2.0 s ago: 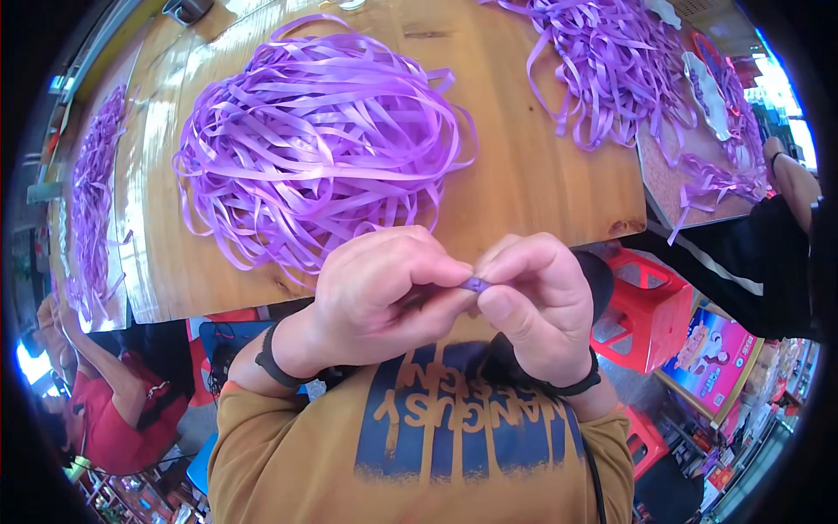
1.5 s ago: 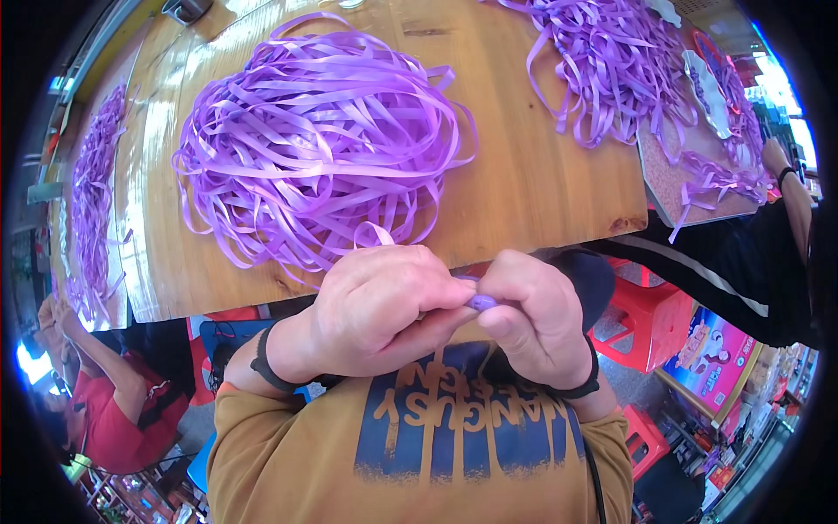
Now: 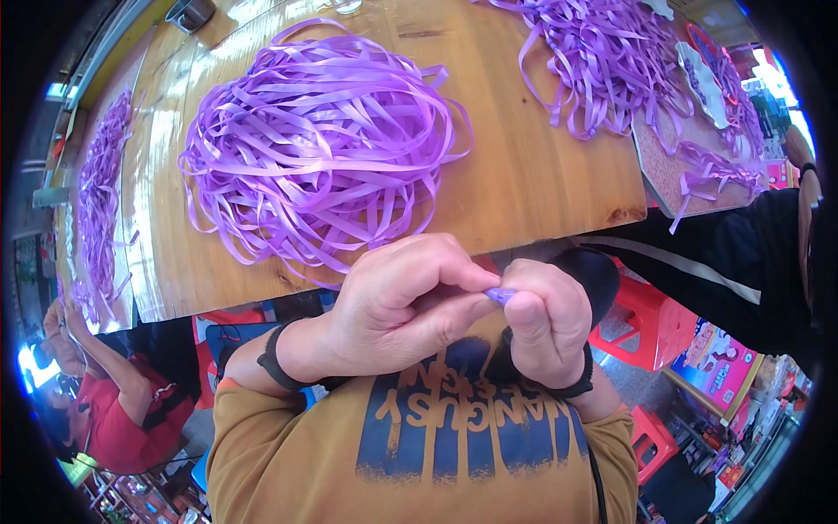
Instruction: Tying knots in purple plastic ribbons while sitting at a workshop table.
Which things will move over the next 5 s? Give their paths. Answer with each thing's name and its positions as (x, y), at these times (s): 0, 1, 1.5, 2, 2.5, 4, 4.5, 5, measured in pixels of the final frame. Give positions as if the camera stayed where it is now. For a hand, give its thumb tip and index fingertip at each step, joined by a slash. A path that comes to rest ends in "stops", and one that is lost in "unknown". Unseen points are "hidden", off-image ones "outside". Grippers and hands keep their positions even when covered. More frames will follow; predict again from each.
purple ribbon with small clasp: (500, 295) (474, 273) (524, 287) (527, 295) (515, 280) hidden hidden hidden
left hand: (482, 306)/(486, 283) (474, 304)/(497, 297) (503, 302)/(511, 273) (515, 306)/(529, 284) (497, 292)/(507, 269) (401, 169)/(385, 142) (549, 149)/(545, 112) (547, 132)/(543, 104)
right hand: (507, 304)/(501, 294) (501, 317)/(509, 314) (529, 289)/(522, 295) (527, 296)/(527, 302) (537, 287)/(504, 286) unknown

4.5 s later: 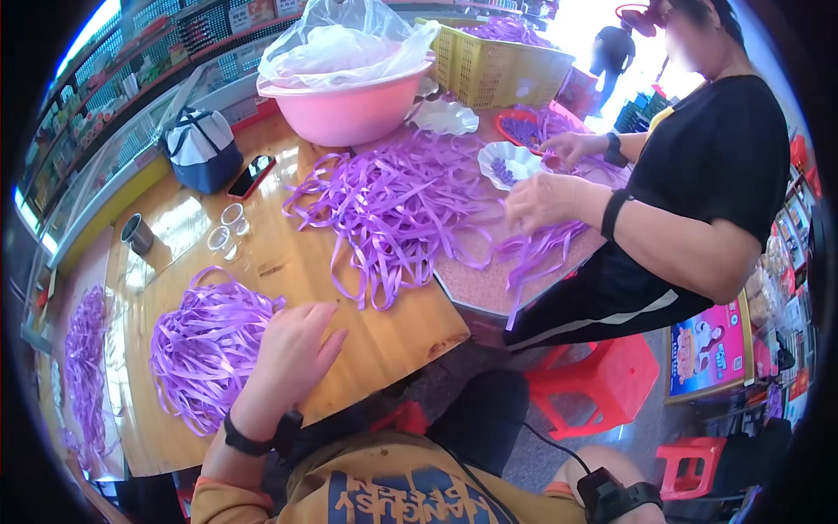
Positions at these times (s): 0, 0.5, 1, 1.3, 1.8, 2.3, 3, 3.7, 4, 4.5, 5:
purple ribbon with small clasp: hidden (361, 281) (356, 296) (410, 419) (344, 400) (303, 401) (311, 340) (348, 358) (342, 363) stops
left hand: (339, 337)/(330, 313) (360, 316)/(353, 296) (362, 343)/(357, 326) (386, 454)/(391, 435) (299, 419)/(306, 407) (230, 403)/(237, 393) (224, 412)/(227, 410) (269, 428)/(267, 427) (273, 427)/(269, 430) (265, 417)/(263, 412) (268, 428)/(273, 438)

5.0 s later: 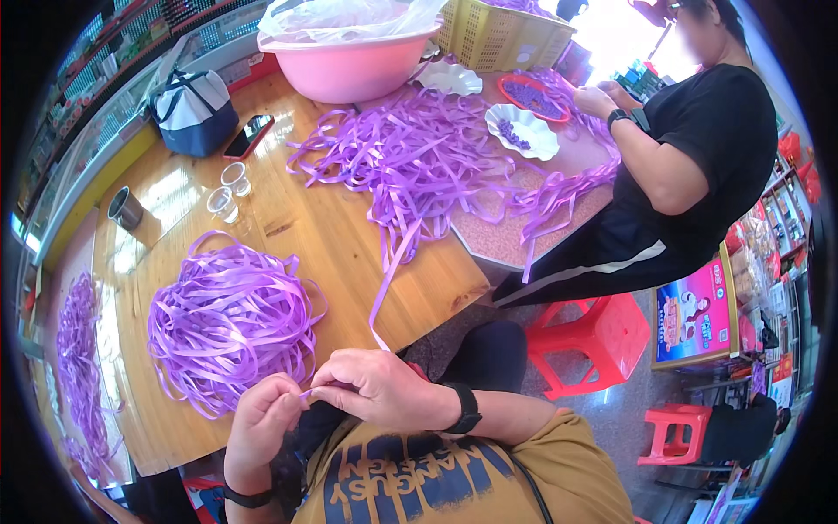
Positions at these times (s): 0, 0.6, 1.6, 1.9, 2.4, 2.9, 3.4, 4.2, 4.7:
purple ribbon with small clasp: (375, 314) (394, 321) (369, 336) (384, 325) (399, 326) (383, 334) (371, 348) (403, 381) (341, 369)
left hand: (296, 395)/(301, 406) (315, 393)/(316, 401) (331, 400)/(335, 394) (332, 403)/(330, 396) (327, 390)/(336, 386) (332, 387)/(335, 384) (312, 404)/(320, 386) (370, 406)/(376, 397) (265, 425)/(265, 417)
right hand: (324, 394)/(324, 386) (333, 394)/(327, 382) (354, 395)/(336, 394) (352, 398)/(342, 394) (351, 391)/(343, 388) (355, 390)/(349, 380) (354, 403)/(349, 398) (548, 268)/(531, 289) (552, 191)/(541, 187)

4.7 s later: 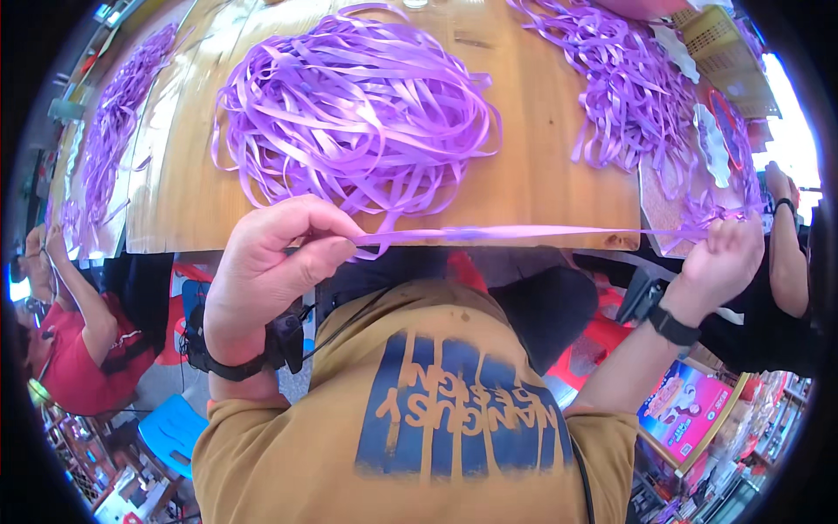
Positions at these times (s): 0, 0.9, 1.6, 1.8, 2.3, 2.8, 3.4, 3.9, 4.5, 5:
purple ribbon with small clasp: (511, 232) (519, 187) (482, 180) (492, 182) (514, 195) (522, 193) (528, 190) (531, 185) (528, 187) (522, 183)
left hand: (349, 251)/(356, 240) (412, 250)/(412, 250) (404, 274)/(405, 238) (412, 272)/(410, 259) (435, 247)/(429, 239) (453, 269)/(443, 285) (464, 269)/(470, 274) (463, 288)/(470, 271) (454, 279)/(465, 270) (431, 264)/(439, 265)
right hand: (755, 227)/(749, 215) (420, 263)/(402, 209) (439, 271)/(443, 258) (442, 276)/(445, 264) (438, 277)/(449, 264) (462, 282)/(470, 263) (484, 286)/(484, 274) (485, 279)/(494, 260) (485, 284)/(494, 273) (475, 296)/(480, 283)

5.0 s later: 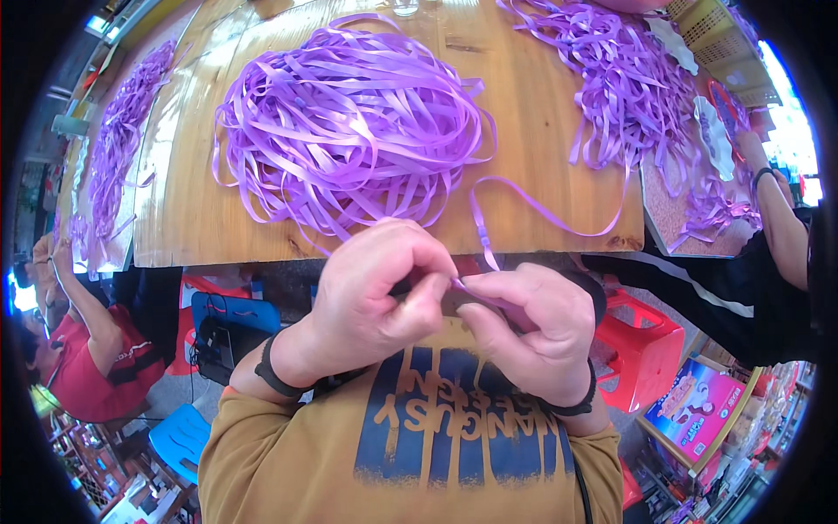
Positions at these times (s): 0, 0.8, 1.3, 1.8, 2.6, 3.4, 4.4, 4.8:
purple ribbon with small clasp: (516, 187) (493, 211) (492, 286) (550, 288) (431, 206) (443, 248) (551, 233) (519, 240)
left hand: (427, 272)/(434, 273) (344, 235)/(340, 231) (417, 270)/(412, 260) (463, 275)/(488, 208) (212, 201)/(220, 193) (185, 191)/(190, 180) (182, 164)/(190, 149) (172, 175)/(178, 158)
right hand: (471, 303)/(475, 290) (486, 377)/(499, 386) (506, 304)/(511, 279) (554, 294)/(539, 288) (725, 272)/(709, 280) (693, 276)/(683, 296) (701, 297)/(704, 288) (704, 308)/(703, 303)

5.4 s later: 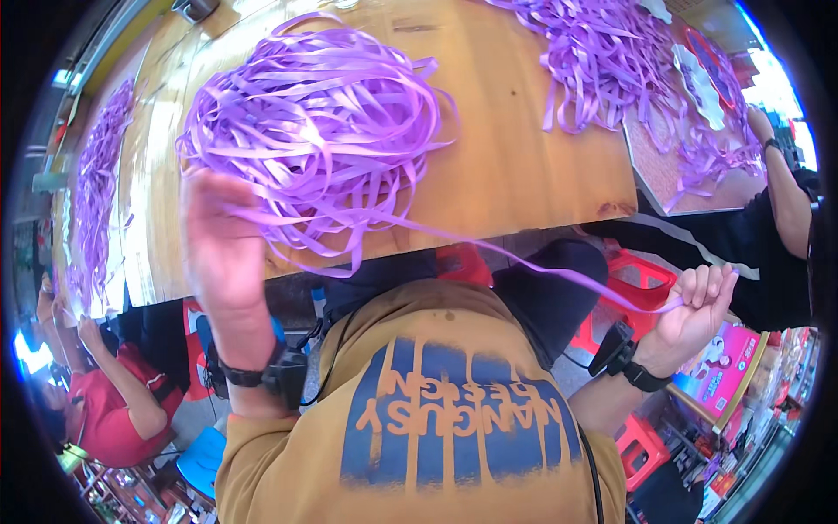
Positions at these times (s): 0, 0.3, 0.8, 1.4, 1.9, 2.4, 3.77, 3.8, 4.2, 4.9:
purple ribbon with small clasp: (484, 246) (511, 314) (498, 329) (495, 324) (489, 307) (483, 311) (452, 267) (440, 241) hidden hidden
left hand: (192, 189)/(200, 171) (465, 272)/(474, 250) (493, 298)/(511, 276) (484, 303)/(494, 280) (476, 322)/(478, 297) (471, 321)/(476, 301) (267, 172)/(290, 126) (226, 160)/(252, 109) (217, 190)/(192, 166) (229, 236)/(190, 218)
right hand: (736, 277)/(725, 283) (578, 283)/(569, 262) (523, 305)/(507, 291) (507, 303)/(497, 294) (500, 318)/(494, 309) (488, 321)/(480, 308) (609, 224)/(578, 178) (642, 215)/(614, 163) (525, 223)/(508, 177) (610, 253)/(591, 257)

